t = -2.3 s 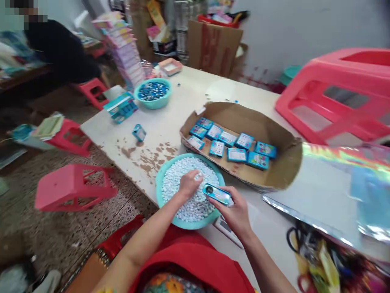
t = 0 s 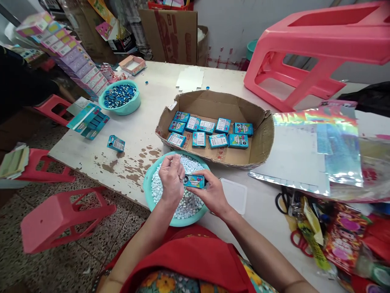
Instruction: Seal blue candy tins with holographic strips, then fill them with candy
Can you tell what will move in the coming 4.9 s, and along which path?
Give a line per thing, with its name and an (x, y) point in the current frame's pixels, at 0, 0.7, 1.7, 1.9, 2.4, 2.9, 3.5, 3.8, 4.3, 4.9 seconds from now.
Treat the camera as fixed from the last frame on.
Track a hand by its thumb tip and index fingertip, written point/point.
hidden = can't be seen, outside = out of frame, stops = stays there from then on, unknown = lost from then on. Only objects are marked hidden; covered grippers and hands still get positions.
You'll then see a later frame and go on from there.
blue candy tin: (194, 181) (237, 195) (237, 197) (237, 197) (237, 197) (237, 197) (198, 186) (195, 186) (197, 186) (241, 195)
blue candy tin: (238, 141) (238, 141) (241, 170) (254, 180) (281, 252) (276, 249) stops
left hand: (179, 155)/(178, 161) (191, 176)/(182, 168) (173, 165)/(175, 170) (174, 169)/(174, 172) (174, 168)/(174, 170) (173, 166)/(172, 168) (172, 156)/(172, 166) (177, 159)/(177, 169) (175, 155)/(178, 166) (185, 171)/(184, 169)
right hand: (189, 188)/(194, 178) (242, 190)/(252, 178) (260, 161)/(238, 158) (270, 175)/(249, 166) (281, 250)/(284, 239) (252, 223)/(266, 204) (200, 191)/(203, 182) (195, 192)/(198, 183) (197, 191)/(202, 182) (241, 201)/(248, 195)

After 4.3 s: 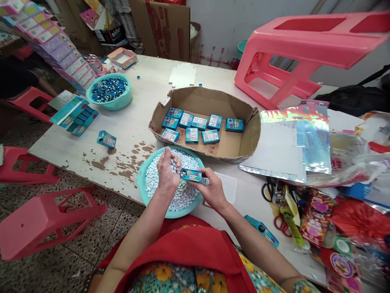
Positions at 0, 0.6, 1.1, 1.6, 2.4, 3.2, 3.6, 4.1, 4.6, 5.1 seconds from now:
blue candy tin: (191, 176) (231, 184) (235, 185) (233, 186) (206, 184) (203, 178) (203, 175) (152, 159) (116, 147) (116, 147)
blue candy tin: (261, 230) (261, 230) (261, 230) (261, 230) (261, 230) (261, 230) (261, 230) (261, 230) (258, 225) (211, 186)
left hand: (169, 146)/(172, 158) (180, 164)/(178, 162) (206, 163)/(207, 157) (233, 191)/(238, 182) (182, 162)/(193, 167) (187, 173)/(195, 164) (185, 181)/(190, 162) unknown
right hand: (191, 181)/(195, 173) (231, 190)/(238, 185) (279, 242)/(292, 232) (265, 240)/(288, 236) (205, 191)/(210, 182) (198, 190)/(205, 179) (196, 185)/(202, 176) (283, 234)/(297, 235) (256, 226)/(268, 226) (213, 184)/(219, 176)

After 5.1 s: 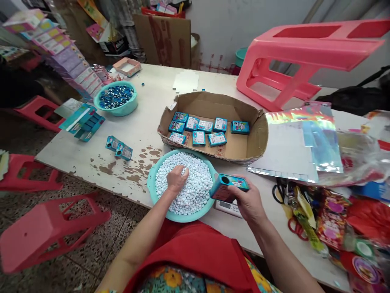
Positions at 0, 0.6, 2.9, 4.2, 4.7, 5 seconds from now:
blue candy tin: (229, 187) (197, 181) (202, 190) (198, 178) (198, 178) (201, 186)
left hand: (187, 170)/(186, 171) (179, 160)/(182, 166) (179, 167)/(176, 172) (191, 147)/(191, 155) (192, 148)/(195, 153) (212, 167)/(212, 157)
right hand: (230, 185)/(234, 178) (194, 187)/(194, 177) (187, 196)/(198, 188) (189, 182)/(197, 174) (192, 180)/(199, 172) (192, 182)/(195, 176)

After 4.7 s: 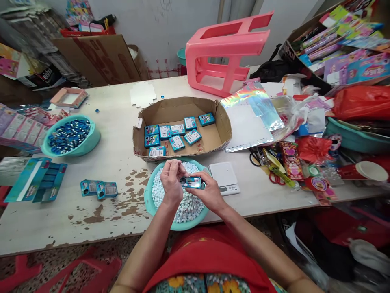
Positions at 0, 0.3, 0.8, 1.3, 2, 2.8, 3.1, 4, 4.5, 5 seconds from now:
blue candy tin: (191, 182) (197, 188) (231, 174) (228, 173) stops
blue candy tin: (177, 143) (177, 143) (177, 143) (182, 141) (225, 198) (192, 193) (191, 194) (190, 187) (193, 184) (208, 189)
left hand: (175, 162)/(180, 165) (199, 170)/(195, 160) (183, 159)/(180, 153) (186, 146)/(182, 133) (190, 175)/(184, 168) (175, 172)/(175, 176) (178, 167)/(178, 175) (176, 163)/(178, 169) (178, 162)/(182, 171) (184, 170)/(183, 172)
right hand: (187, 189)/(190, 178) (188, 190)/(188, 183) (230, 174)/(235, 169) (255, 183)/(259, 177) (219, 200)/(221, 192) (187, 198)/(187, 189) (185, 199)/(185, 189) (187, 192)/(188, 183) (188, 190)/(188, 181) (203, 194)/(206, 182)

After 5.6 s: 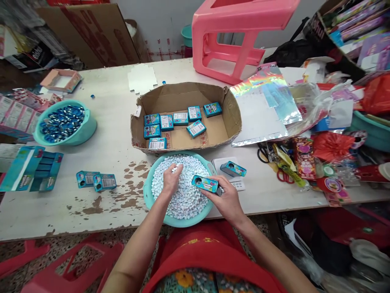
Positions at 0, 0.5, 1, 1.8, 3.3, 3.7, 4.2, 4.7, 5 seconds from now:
blue candy tin: (205, 184) (193, 183) (194, 183) (195, 184) (199, 176) (201, 173) (235, 165) stops
blue candy tin: (196, 129) (196, 129) (196, 129) (196, 129) (196, 129) (196, 129) (199, 126) (201, 131) (194, 166)
left hand: (183, 165)/(180, 172) (175, 160)/(175, 165) (178, 156)/(177, 161) (194, 158)/(189, 162) (180, 149)/(186, 163) (177, 152)/(180, 162) (203, 132)/(199, 119) (209, 139)/(207, 119) (189, 163)/(201, 164)
right hand: (204, 190)/(207, 179) (188, 189)/(189, 179) (190, 186)/(192, 176) (193, 189)/(196, 177) (197, 180)/(200, 170) (202, 178)/(206, 168) (236, 165)/(243, 160) (241, 169)/(248, 158) (219, 173)/(232, 155)

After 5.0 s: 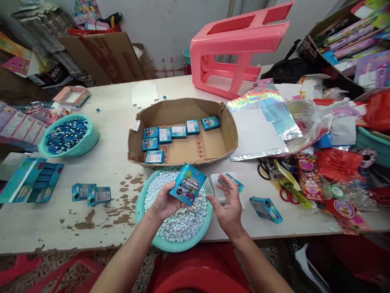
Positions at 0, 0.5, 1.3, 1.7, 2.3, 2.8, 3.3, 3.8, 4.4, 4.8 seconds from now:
blue candy tin: (188, 184) (185, 203) (209, 211) (200, 209) (186, 203) (190, 202) (187, 200) (197, 204) (199, 202) (182, 207)
left hand: (178, 184)/(192, 185) (179, 198)/(191, 203) (174, 191)/(171, 188) (166, 186)/(168, 191) (171, 182)/(171, 191) (170, 176)/(176, 186) (169, 178)/(175, 183) (171, 176)/(175, 176) (177, 185)/(175, 188) (161, 187)/(161, 189)
right hand: (210, 196)/(223, 177) (183, 241)/(185, 206) (205, 209)/(213, 202) (189, 212)/(199, 201) (175, 212)/(181, 200) (180, 210)/(186, 197) (178, 209)/(183, 195) (190, 214)/(196, 198) (191, 209)/(198, 197) (172, 215)/(177, 201)

